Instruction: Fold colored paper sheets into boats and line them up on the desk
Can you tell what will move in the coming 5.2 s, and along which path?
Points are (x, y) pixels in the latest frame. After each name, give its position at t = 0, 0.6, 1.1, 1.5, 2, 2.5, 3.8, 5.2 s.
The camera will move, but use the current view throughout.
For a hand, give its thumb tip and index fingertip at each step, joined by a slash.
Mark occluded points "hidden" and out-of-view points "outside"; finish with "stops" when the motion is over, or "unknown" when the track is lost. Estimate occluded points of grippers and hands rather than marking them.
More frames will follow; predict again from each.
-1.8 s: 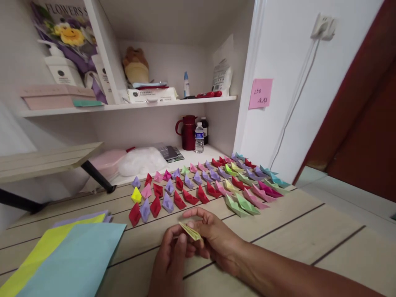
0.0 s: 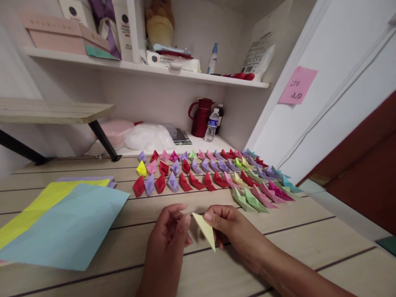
pale yellow folded paper boat: (205, 229) (207, 221) (206, 219) (205, 218) (205, 219) (204, 219) (204, 234) (204, 228)
left hand: (191, 215)/(187, 213) (201, 224)/(201, 219) (198, 222)/(198, 220) (199, 224)/(199, 222) (199, 223)/(200, 222) (198, 224)/(200, 223) (199, 223)/(196, 212) (200, 224)/(203, 228)
right hand: (201, 214)/(210, 232) (208, 205)/(209, 225) (208, 204)/(210, 224) (208, 203)/(209, 223) (207, 205)/(208, 224) (206, 205)/(208, 224) (208, 219)/(198, 207) (209, 232)/(207, 222)

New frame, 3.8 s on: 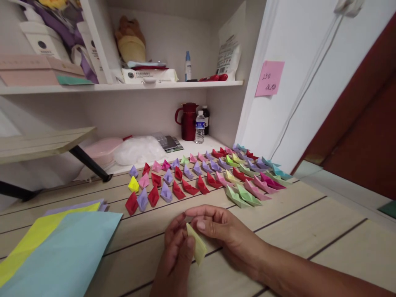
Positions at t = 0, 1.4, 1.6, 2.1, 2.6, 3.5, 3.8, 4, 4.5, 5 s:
pale yellow folded paper boat: (197, 243) (196, 237) (196, 236) (185, 232) (187, 237) (191, 232) (189, 228) (190, 231) (191, 231) (195, 215)
left hand: (191, 233)/(191, 221) (192, 234)/(198, 236) (192, 232)/(195, 238) (181, 222)/(187, 215) (179, 224)/(193, 222) (192, 232)/(192, 234) (190, 229)/(190, 240) (192, 231)/(190, 245) (193, 233)/(189, 246) (178, 222)/(182, 220)
right hand: (197, 228)/(188, 216) (198, 241)/(198, 230) (196, 239)/(201, 233) (194, 254)/(190, 217) (187, 243)/(191, 231) (192, 227)/(197, 234) (191, 233)/(198, 236) (194, 228)/(199, 242) (193, 229)/(195, 221) (199, 215)/(201, 219)

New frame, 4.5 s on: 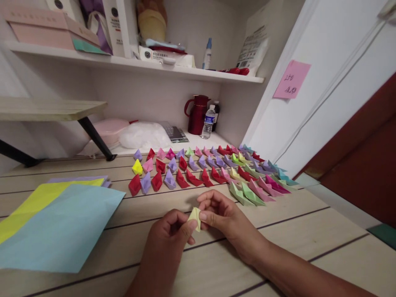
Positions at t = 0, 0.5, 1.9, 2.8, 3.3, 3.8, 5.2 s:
pale yellow folded paper boat: (195, 218) (201, 203) (196, 215) (196, 215) (198, 212) (196, 216) (200, 215)
left hand: (196, 219)/(191, 232) (184, 207)/(185, 206) (192, 208)/(180, 239) (192, 211)/(191, 223) (198, 218)/(188, 205) (194, 217)/(194, 220) (197, 223)/(195, 228)
right hand: (199, 215)/(200, 209) (206, 203)/(206, 208) (203, 213)/(204, 219) (195, 229)/(198, 208) (198, 217)/(204, 219) (193, 227)/(201, 225) (203, 225)/(191, 214)

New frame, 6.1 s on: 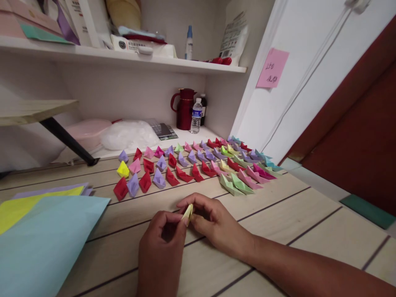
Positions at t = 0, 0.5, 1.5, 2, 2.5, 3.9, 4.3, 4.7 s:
left hand: (188, 217)/(182, 222) (187, 219)/(183, 223) (185, 217)/(187, 213) (184, 212)/(184, 216) (184, 212)/(182, 214) (185, 213)/(183, 208) stops
right hand: (187, 219)/(178, 209) (187, 222)/(179, 213) (194, 210)/(185, 196) (197, 217)/(179, 202) (202, 220)/(179, 197) (199, 214)/(182, 200) (194, 219)/(181, 206) (195, 215)/(183, 195)

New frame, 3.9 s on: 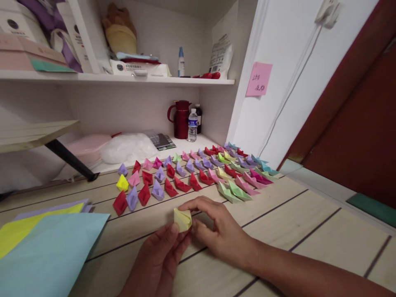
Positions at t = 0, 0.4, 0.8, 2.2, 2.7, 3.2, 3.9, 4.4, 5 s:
pale yellow folded paper boat: (183, 219) (183, 220) (183, 218) (182, 224) (192, 229) (191, 233) (191, 240) stops
left hand: (183, 225)/(182, 220) (183, 225)/(184, 219) (185, 225)/(184, 218) (184, 228)/(182, 231) (183, 234)/(183, 221) (187, 237)/(186, 236) (178, 244)/(185, 243) (181, 241)/(184, 241) (182, 238)/(184, 239)
right hand: (197, 226)/(179, 212) (192, 231)/(179, 218) (193, 227)/(180, 207) (192, 222)/(186, 226) (197, 230)/(190, 231) (194, 237)/(187, 237) (191, 237)/(188, 239) (192, 237)/(188, 239) (196, 252)/(184, 229)

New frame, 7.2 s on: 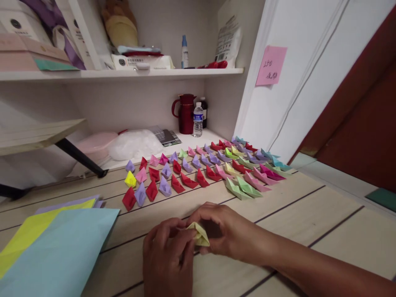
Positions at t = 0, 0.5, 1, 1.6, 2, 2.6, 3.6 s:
pale yellow folded paper boat: (199, 234) (192, 230) (191, 231) (188, 231) (189, 231) (189, 227) (191, 228)
left hand: (185, 236)/(196, 236) (184, 233)/(191, 236) (186, 229)/(188, 234) (189, 227)/(186, 234) (188, 225)/(189, 236) (194, 233)/(189, 223) (181, 235)/(191, 231)
right hand: (199, 256)/(187, 231) (194, 251)/(195, 224) (201, 227)/(203, 231) (196, 239)/(190, 238) (192, 233)/(195, 234) (196, 226)/(198, 227) (193, 234)/(200, 236)

